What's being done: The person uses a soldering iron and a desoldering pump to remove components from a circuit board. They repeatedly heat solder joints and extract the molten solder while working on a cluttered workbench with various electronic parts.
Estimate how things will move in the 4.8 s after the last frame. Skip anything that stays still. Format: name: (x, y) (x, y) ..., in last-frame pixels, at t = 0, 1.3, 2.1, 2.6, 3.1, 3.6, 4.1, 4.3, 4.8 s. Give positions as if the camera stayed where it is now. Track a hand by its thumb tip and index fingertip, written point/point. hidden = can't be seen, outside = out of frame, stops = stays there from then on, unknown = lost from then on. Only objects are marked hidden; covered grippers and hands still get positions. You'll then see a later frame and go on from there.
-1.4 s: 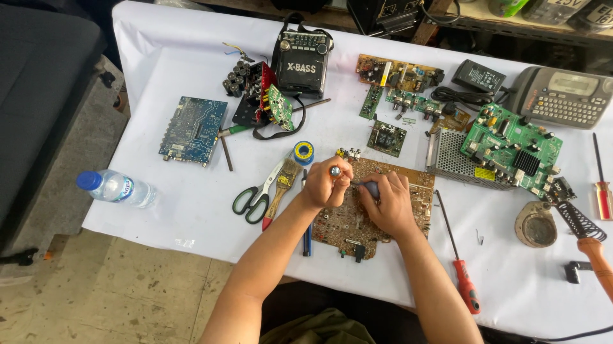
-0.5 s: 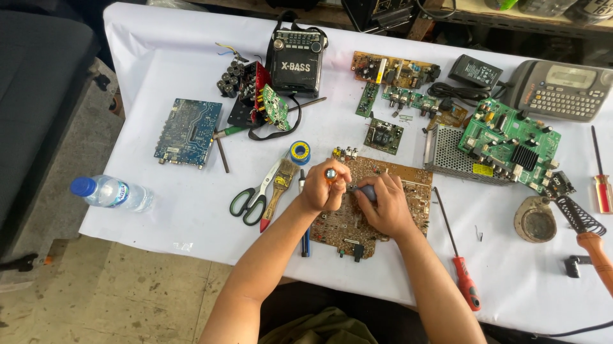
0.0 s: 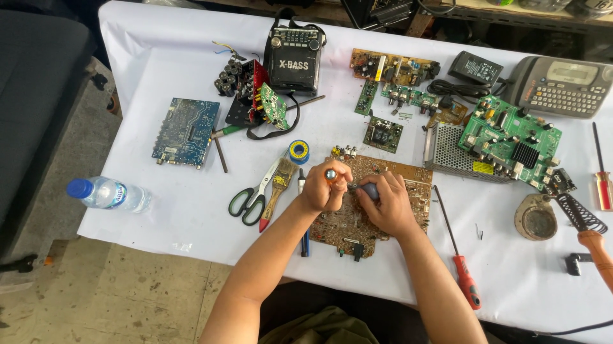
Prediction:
orange-handled screwdriver with metal cap: (331, 177) (336, 173) (340, 183) stops
blue-handled screwdriver: (369, 192) (385, 190) (386, 192) (386, 194) (383, 197) stops
left hand: (343, 183)/(343, 175) (348, 182)/(351, 172) (355, 191)/(354, 182) (358, 191)/(352, 185) (360, 191)/(354, 187) (357, 186)/(351, 183) stops
right hand: (358, 191)/(364, 184) (375, 186)/(378, 186) (374, 189)/(377, 190) (372, 192)/(376, 192) (369, 195)/(373, 194) (363, 200)/(366, 196) stops

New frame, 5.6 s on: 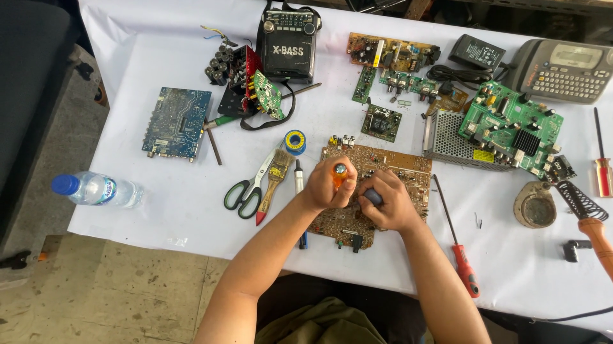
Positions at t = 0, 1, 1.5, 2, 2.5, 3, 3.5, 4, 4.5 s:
blue-handled screwdriver: (373, 197) (370, 198) (372, 198) (392, 190) (385, 192) (386, 190) (389, 185) (392, 185) (404, 178)
right hand: (359, 199)/(361, 195) (357, 202)/(359, 196) (359, 202)/(359, 198) (377, 191)/(378, 191) (367, 187)/(374, 192) (369, 183)/(376, 190) (371, 176)/(380, 184) (375, 172)/(382, 183) (389, 163)/(395, 177)

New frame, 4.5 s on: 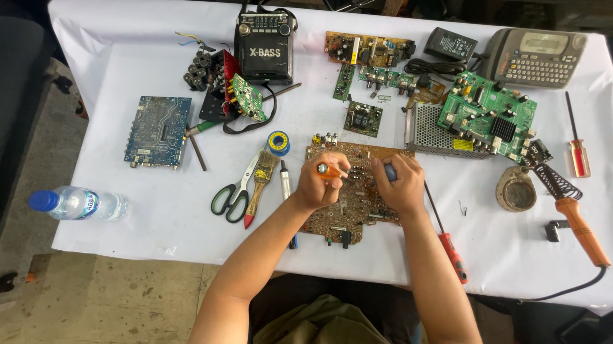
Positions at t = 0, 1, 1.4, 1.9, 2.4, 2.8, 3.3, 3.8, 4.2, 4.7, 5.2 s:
orange-handled screwdriver with metal cap: (328, 171) (335, 173) (340, 176) (337, 171) (342, 171) (339, 171) (326, 165) (322, 161) (329, 166) (327, 159) (338, 157)
blue-handled screwdriver: (390, 172) (397, 167) (399, 168) (393, 173) (404, 169) (403, 169) (399, 170) (391, 167) stops
left hand: (343, 185)/(338, 163) (352, 181)/(345, 170) (358, 182)/(348, 172) (356, 178)/(344, 169) (358, 179)/(347, 168) (356, 179)/(346, 166) (347, 171)/(337, 157) (344, 166)/(335, 151) (349, 176)/(338, 157) (349, 171)/(338, 147) (348, 166)/(343, 147)
right hand: (374, 158)/(381, 172) (386, 152)/(390, 165) (387, 153)/(392, 164) (385, 174)/(389, 164) (396, 166)/(404, 157) (393, 166)/(399, 158) (387, 168)/(390, 158) (397, 168)/(392, 158) (393, 169)/(398, 158) (401, 168)/(394, 153) (390, 169)/(399, 156)

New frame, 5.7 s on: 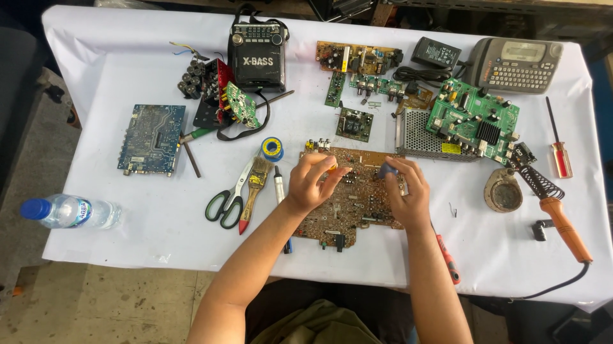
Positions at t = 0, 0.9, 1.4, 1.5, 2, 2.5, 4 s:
right hand: (390, 173)/(387, 159) (382, 176)/(377, 158) (380, 173)/(385, 158) (386, 171)/(386, 155) (378, 176)/(383, 158) (390, 171)/(382, 154) (387, 176)/(384, 163)

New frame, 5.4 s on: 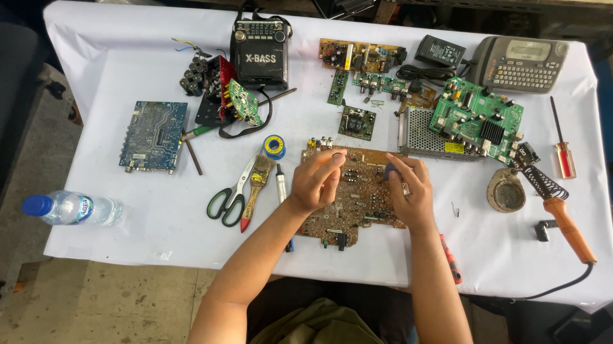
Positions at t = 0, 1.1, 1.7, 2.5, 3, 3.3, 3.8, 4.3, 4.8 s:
blue-handled screwdriver: (391, 172) (394, 170) (389, 172) (402, 174) (402, 176) (405, 176) (402, 181) (400, 184) (405, 183)
right hand: (394, 172)/(388, 155) (392, 170)/(390, 153) (399, 174)/(388, 155) (411, 169)/(400, 158) (405, 173)/(398, 164) (399, 175)/(403, 166) (393, 182)/(391, 174) (381, 178)/(387, 177) (385, 174)/(394, 172)

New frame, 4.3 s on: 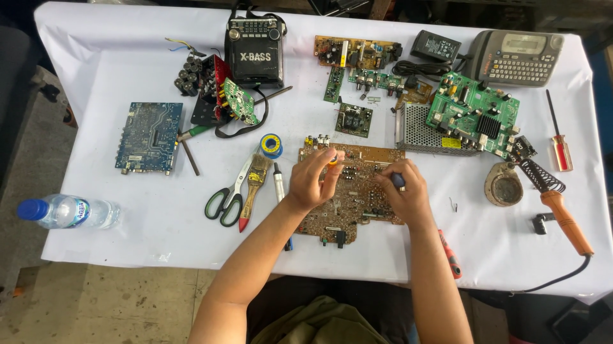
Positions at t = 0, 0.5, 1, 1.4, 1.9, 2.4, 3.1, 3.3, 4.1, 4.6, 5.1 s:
blue-handled screwdriver: (397, 180) (403, 179) (400, 171) (397, 175) (407, 178) (381, 194) (376, 197) (374, 198) (372, 191) (372, 198) (376, 197)
right hand: (378, 175)/(385, 173) (382, 170)/(391, 168) (394, 167)/(391, 152) (389, 171)/(385, 171) (386, 165)/(400, 172) (361, 192)/(372, 189) (355, 198)/(357, 193) (355, 203)/(357, 194) (369, 194)/(361, 169) (353, 202)/(360, 191) (352, 204)/(365, 192)

